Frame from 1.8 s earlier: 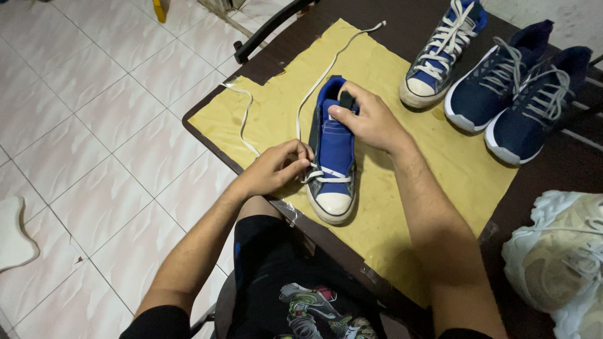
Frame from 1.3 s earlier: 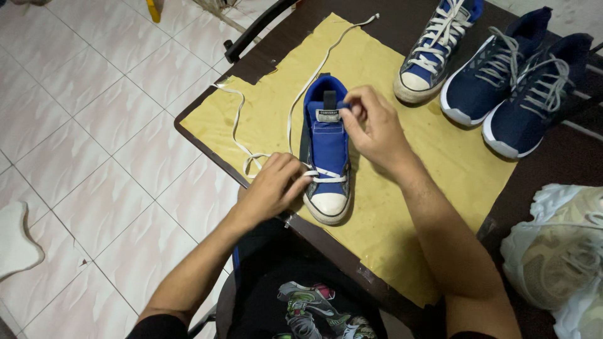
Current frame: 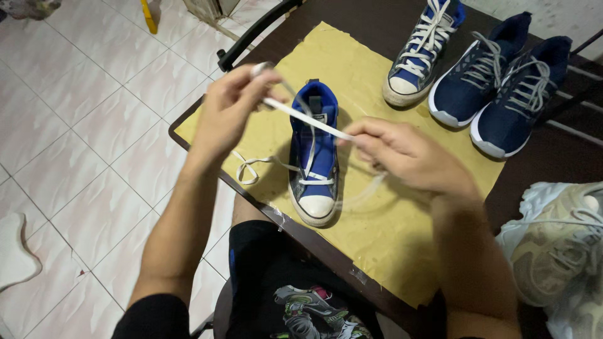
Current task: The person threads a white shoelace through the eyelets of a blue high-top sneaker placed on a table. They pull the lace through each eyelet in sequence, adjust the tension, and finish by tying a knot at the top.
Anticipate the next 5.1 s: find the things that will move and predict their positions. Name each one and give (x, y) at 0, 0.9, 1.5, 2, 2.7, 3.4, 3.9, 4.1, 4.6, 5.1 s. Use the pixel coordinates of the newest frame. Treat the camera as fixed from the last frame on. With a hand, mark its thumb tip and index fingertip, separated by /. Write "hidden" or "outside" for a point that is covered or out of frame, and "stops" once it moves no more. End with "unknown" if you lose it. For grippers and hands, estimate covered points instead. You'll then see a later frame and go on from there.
blue high-top sneaker: (315, 154) (315, 154) (317, 152) (310, 140) (312, 131) (310, 129) stops
white shoelace: (310, 169) (311, 172) (312, 173) (311, 161) (312, 152) (312, 150) (313, 153) (314, 153) (309, 149) (307, 150)
left hand: (267, 79)/(278, 77) (308, 160)/(310, 154) (316, 169)/(313, 161) (317, 158)/(317, 150) (316, 145)/(314, 140) (312, 148)/(314, 140) (316, 147)/(315, 140) (318, 145)/(317, 140) (308, 135)/(309, 134) (309, 140)/(313, 139)
right hand: (357, 146)/(339, 152) (326, 162)/(319, 163) (332, 166)/(331, 158) (329, 153)/(325, 143) (330, 141)/(326, 134) (329, 145)/(327, 136) (328, 143)/(326, 135) (328, 142)/(326, 136) (326, 138)/(325, 118) (325, 145)/(316, 137)

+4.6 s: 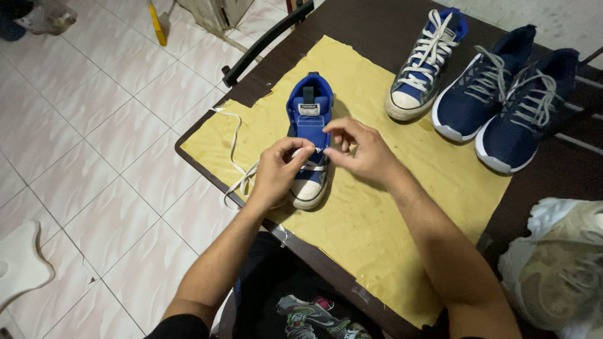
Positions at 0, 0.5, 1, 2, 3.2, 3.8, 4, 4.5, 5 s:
left hand: (311, 150)/(312, 148) (311, 155)/(315, 154) (313, 161)/(312, 155) (318, 162)/(321, 154) (323, 158)/(320, 153) (323, 157)/(324, 144) (314, 152)/(312, 139) (293, 168)/(288, 158) (248, 147)/(257, 150)
right hand: (329, 153)/(328, 134) (328, 161)/(318, 154) (330, 134)/(337, 149) (335, 151)/(333, 159) (334, 156)/(332, 159) (332, 160)/(333, 163) (356, 144)/(355, 144) (368, 148)/(370, 140) (431, 134)/(430, 131)

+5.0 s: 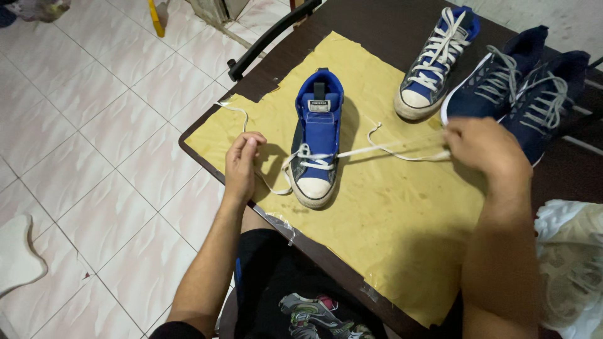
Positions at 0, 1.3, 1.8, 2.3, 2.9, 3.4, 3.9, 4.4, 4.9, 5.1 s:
white shoelace: (317, 159) (321, 161) (324, 160) (321, 160) (318, 161) (315, 166) (316, 167) (317, 165) (317, 165) (335, 160)
left hand: (253, 140)/(262, 143) (308, 160)/(306, 151) (312, 163)/(313, 154) (310, 147)/(306, 139) (334, 121)/(325, 100) (314, 118)/(298, 93) (294, 153)/(287, 157) (315, 126)/(302, 101) (338, 111)/(327, 97) (336, 105)/(323, 93)
right hand: (439, 130)/(437, 127) (344, 163)/(346, 153) (342, 162)/(344, 156) (345, 153)/(344, 160) (339, 151)/(342, 153) (337, 153)/(342, 155) (332, 148)/(332, 147) (331, 147)/(332, 149) (328, 144)/(335, 146) (373, 159)/(379, 157)

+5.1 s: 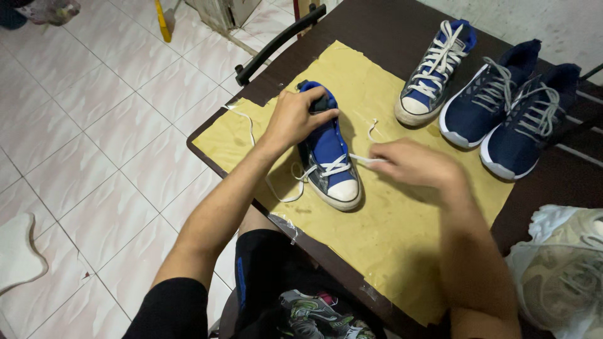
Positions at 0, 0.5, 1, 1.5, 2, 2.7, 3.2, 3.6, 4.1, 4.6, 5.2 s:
white shoelace: (334, 166) (353, 163) (343, 169) (339, 170) (330, 171) (323, 169) (315, 169) (314, 169) (314, 169) (323, 166) (329, 167)
left hand: (336, 113)/(325, 101) (379, 180)/(380, 148) (344, 226)/(347, 213) (319, 176)/(326, 179) (313, 166)/(313, 167) (311, 154)/(302, 160) (303, 155)/(303, 159) (300, 152)/(304, 158) (303, 162)/(301, 164) (209, 128)/(208, 125) (301, 155)/(295, 157)
right hand: (371, 165)/(377, 164) (392, 145)/(387, 143) (432, 109)/(422, 91) (362, 157)/(369, 161) (319, 184)/(315, 152) (321, 156)/(320, 150) (312, 161)/(312, 154) (311, 158)/(310, 155) (312, 160)/(310, 156) (342, 151)/(329, 143) (354, 215)/(363, 222)

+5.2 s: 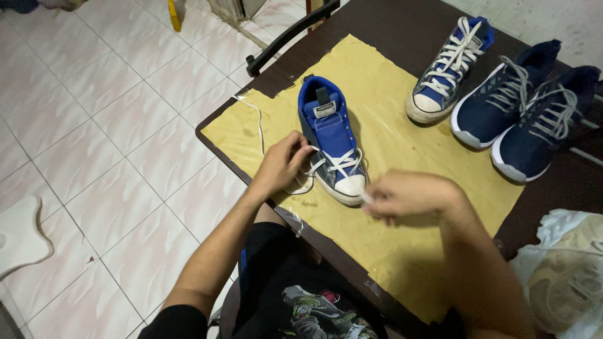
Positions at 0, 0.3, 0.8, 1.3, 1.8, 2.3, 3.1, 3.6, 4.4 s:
white shoelace: (338, 162) (339, 158) (332, 156) (329, 162) (335, 167) (326, 168) (336, 166) (328, 165) (325, 163)
left hand: (309, 148)/(304, 150) (254, 118)/(256, 120) (149, 125)/(144, 127) (309, 156)/(311, 142) (318, 159)/(316, 151) (319, 155)/(314, 153) (317, 143)/(316, 149) (306, 133)/(309, 141) (307, 167)/(301, 159)
right hand: (362, 211)/(370, 218) (371, 159)/(368, 163) (319, 111)/(317, 84) (334, 118)/(340, 100) (338, 137)/(342, 123) (331, 160)/(335, 160) (337, 125)/(350, 107) (333, 109)/(331, 108) (356, 111)/(355, 83)

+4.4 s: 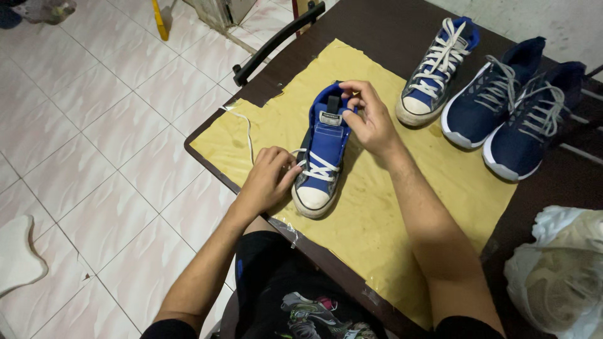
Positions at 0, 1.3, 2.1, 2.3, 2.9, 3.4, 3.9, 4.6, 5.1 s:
white shoelace: (317, 168) (319, 159) (320, 167) (318, 166) (324, 168) (326, 169) (327, 169) (330, 167) (323, 159)
left hand: (298, 172)/(293, 164) (317, 139)/(326, 139) (332, 169)/(333, 142) (331, 160)/(329, 141) (327, 157)/(326, 150) (329, 164)/(325, 159) (330, 167)/(326, 161) (339, 157)/(337, 153) (304, 146)/(305, 136)
right hand: (344, 115)/(342, 88) (347, 136)/(347, 150) (323, 151)/(328, 151) (326, 146)/(329, 151) (337, 142)/(351, 156) (341, 143)/(351, 155) (341, 143)/(350, 154) (348, 156)/(349, 160) (501, 98)/(503, 93)

